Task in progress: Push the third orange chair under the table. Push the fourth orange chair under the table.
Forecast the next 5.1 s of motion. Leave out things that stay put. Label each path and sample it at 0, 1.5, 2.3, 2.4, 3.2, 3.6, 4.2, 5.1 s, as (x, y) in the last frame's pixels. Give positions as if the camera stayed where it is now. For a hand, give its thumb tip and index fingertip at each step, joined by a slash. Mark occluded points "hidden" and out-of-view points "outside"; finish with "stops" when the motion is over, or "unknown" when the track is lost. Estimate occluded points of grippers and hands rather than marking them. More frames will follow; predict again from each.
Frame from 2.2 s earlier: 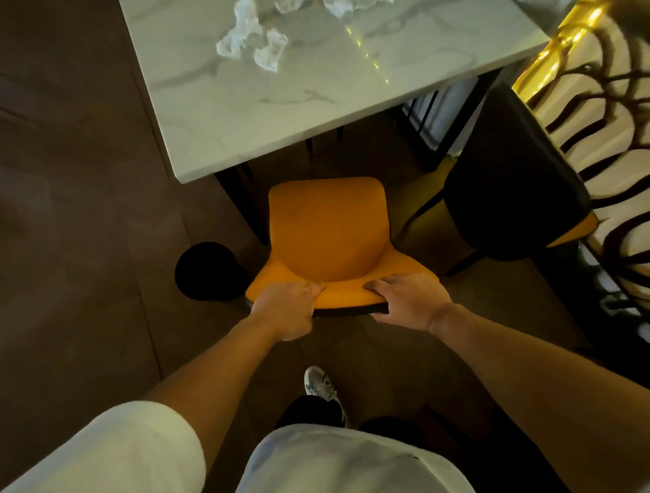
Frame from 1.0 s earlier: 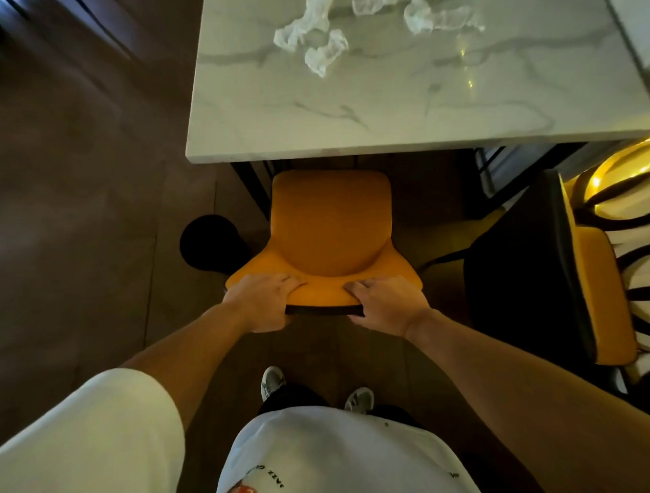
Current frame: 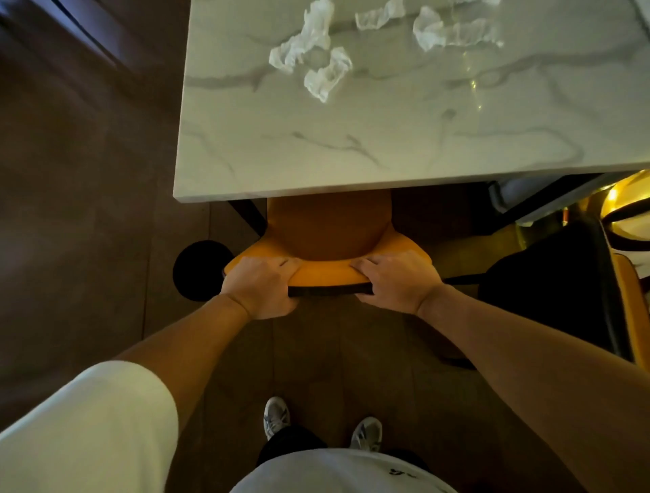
orange chair with black back: (328, 247) (316, 214) (325, 213) stops
orange chair with black back: (564, 295) (564, 295) (564, 295) (564, 295) (558, 323) (561, 323) (515, 303) (496, 331)
left hand: (303, 288)/(304, 251) (294, 212)/(291, 183) (498, 203)/(532, 166) (545, 220)/(609, 194) (578, 289)/(617, 301) (582, 291)/(614, 303) (521, 359)/(549, 346) outside
right hand: (349, 286)/(345, 253) (337, 211)/(340, 189) (531, 223)/(574, 184) (586, 260)/outside (594, 356)/(629, 327) (599, 357)/(629, 330) (573, 419)/(571, 380) outside

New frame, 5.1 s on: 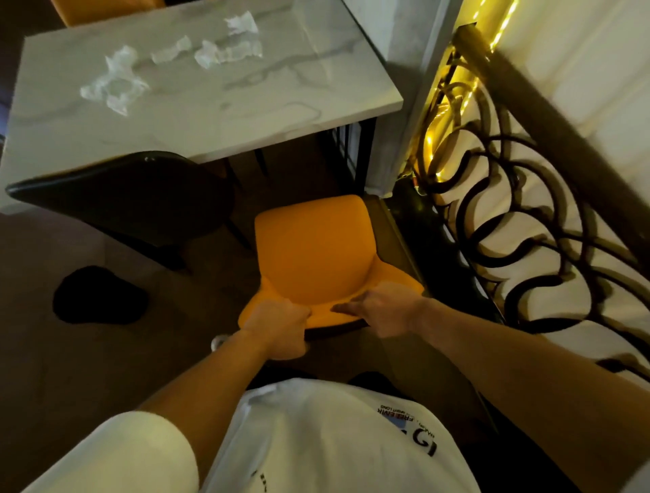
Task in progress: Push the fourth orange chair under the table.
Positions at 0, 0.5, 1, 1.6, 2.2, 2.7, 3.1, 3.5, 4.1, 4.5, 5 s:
orange chair with black back: (320, 266) (319, 243) (312, 220) (299, 189) (297, 177) (297, 170) (297, 167) stops
left hand: (307, 338)/(302, 327) (324, 298)/(316, 270) (314, 261)/(304, 238) (299, 208)/(289, 192) (293, 175)/(282, 165) (287, 150)/(276, 143) (283, 136)/(274, 136) (282, 127)/(271, 129) (281, 131)/(270, 126) (282, 131)/(269, 128) (285, 133)/(275, 124)
right hand: (360, 318)/(332, 295) (365, 278)/(333, 265) (346, 247)/(321, 227) (323, 202)/(306, 183) (314, 168)/(299, 153) (307, 142)/(293, 128) (306, 134)/(291, 120) (305, 127)/(291, 113) stops

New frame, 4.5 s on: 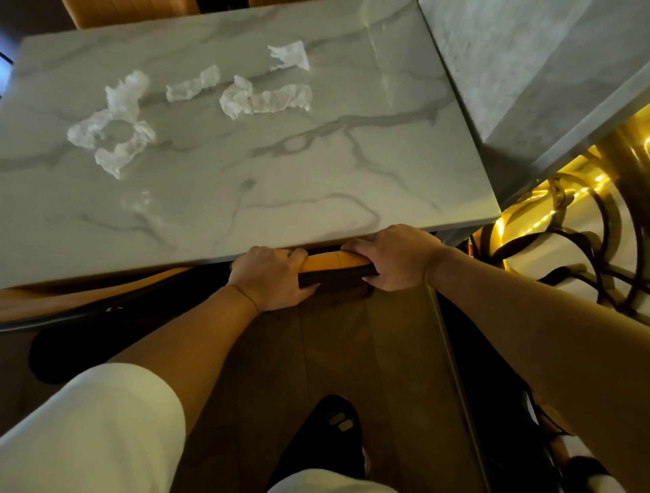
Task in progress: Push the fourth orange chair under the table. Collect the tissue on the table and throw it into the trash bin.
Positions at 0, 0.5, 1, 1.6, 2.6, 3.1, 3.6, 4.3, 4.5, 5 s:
orange chair with black back: (333, 264) (334, 266) (336, 265) (336, 280) stops
left hand: (319, 279)/(302, 256) (323, 285)/(311, 254) (316, 290)/(293, 260) (339, 426)/(281, 365) outside outside outside outside outside outside
right hand: (359, 273)/(339, 242) (353, 281)/(339, 245) (355, 282)/(358, 232) (390, 359)/(393, 297) (203, 467)/(198, 402) outside outside outside outside outside

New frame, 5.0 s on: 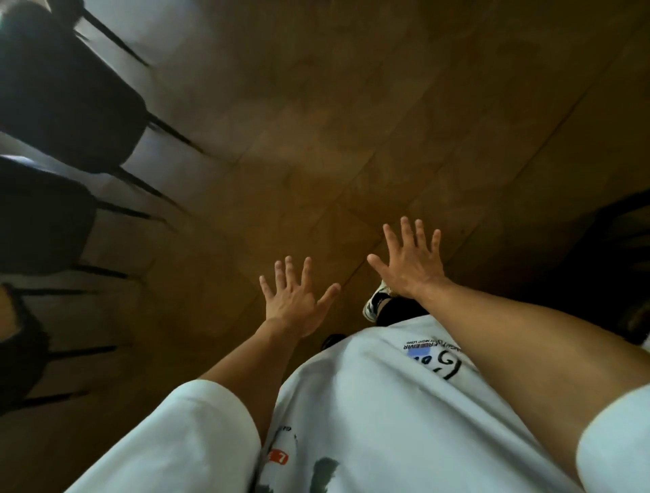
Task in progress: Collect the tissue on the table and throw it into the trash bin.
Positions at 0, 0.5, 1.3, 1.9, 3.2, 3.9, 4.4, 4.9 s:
left hand: (337, 283)/(308, 256) (460, 140)/(434, 119) (640, 43)/(646, 30) outside outside outside outside outside
right hand: (371, 253)/(389, 222) (473, 159)/(500, 143) outside outside outside outside outside outside

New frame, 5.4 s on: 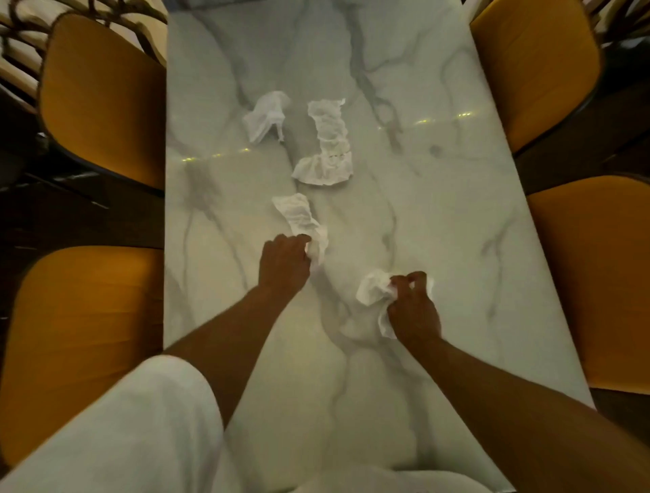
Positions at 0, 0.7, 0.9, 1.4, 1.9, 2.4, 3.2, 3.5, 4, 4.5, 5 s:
crumpled white tissue: (315, 249) (314, 248) (312, 239) (315, 207) (281, 198) (272, 196) (274, 160) (271, 180) (281, 260) (304, 340) (327, 379)
crumpled white tissue: (386, 310) (358, 308) (345, 279) (341, 218) (339, 189) (328, 189) (292, 150) (295, 160) (315, 253) (354, 337) (380, 371)
crumpled white tissue: (380, 288) (361, 300) (352, 269) (344, 210) (335, 179) (326, 175) (293, 146) (298, 160) (321, 251) (355, 332) (377, 361)
small crumpled white tissue: (300, 219) (316, 244) (314, 238) (317, 205) (283, 193) (273, 191) (277, 159) (273, 179) (282, 257) (304, 334) (328, 368)
crumpled white tissue: (323, 169) (323, 169) (323, 169) (323, 174) (293, 181) (270, 178) (272, 150) (269, 166) (278, 247) (300, 328) (331, 371)
long crumpled white tissue: (329, 124) (329, 124) (329, 124) (329, 124) (329, 124) (324, 144) (291, 134) (294, 155) (325, 243) (357, 334) (381, 370)
crumpled white tissue wad: (266, 116) (266, 116) (266, 116) (266, 116) (266, 116) (266, 116) (269, 126) (262, 146) (275, 230) (290, 316) (331, 370)
left hand: (303, 257)/(304, 245) (300, 250)/(302, 235) (297, 243)/(295, 207) (309, 203)/(315, 189) (276, 209)/(271, 202) (265, 204)/(256, 181) (264, 161)/(265, 160) (256, 185)/(257, 169) (271, 277)/(270, 269) (290, 349)/(294, 332) (311, 379)/(311, 385)
right hand: (400, 302)/(394, 285) (370, 294)/(367, 289) (359, 265)/(354, 247) (346, 207)/(350, 169) (341, 169)/(333, 127) (328, 178)/(338, 175) (284, 138)/(274, 99) (296, 170)/(289, 148) (332, 255)/(323, 241) (372, 335)/(365, 329) (397, 369)/(389, 360)

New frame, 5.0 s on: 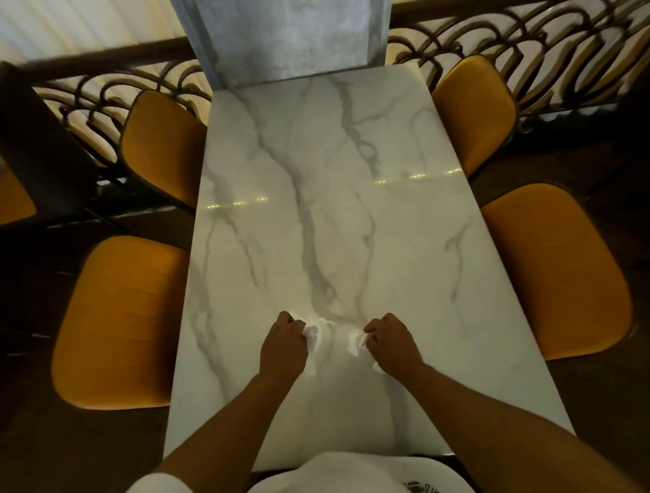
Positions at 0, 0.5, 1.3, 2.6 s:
crumpled white tissue: (313, 341) (365, 385) outside (514, 465)
crumpled white tissue: (360, 343) (399, 398) outside (532, 491)
crumpled white tissue: (360, 340) (400, 395) outside (535, 486)
small crumpled white tissue: (315, 335) (369, 378) outside (516, 461)
crumpled white tissue: (316, 332) (372, 375) outside (518, 459)
long crumpled white tissue: (361, 341) (400, 398) outside (540, 482)
crumpled white tissue wad: (315, 327) (377, 369) outside (526, 455)
left hand: (299, 338)/(298, 343) (355, 374)/(353, 376) outside (522, 468)/(508, 454)
right hand: (372, 337)/(367, 332) (419, 406)/(411, 395) outside outside

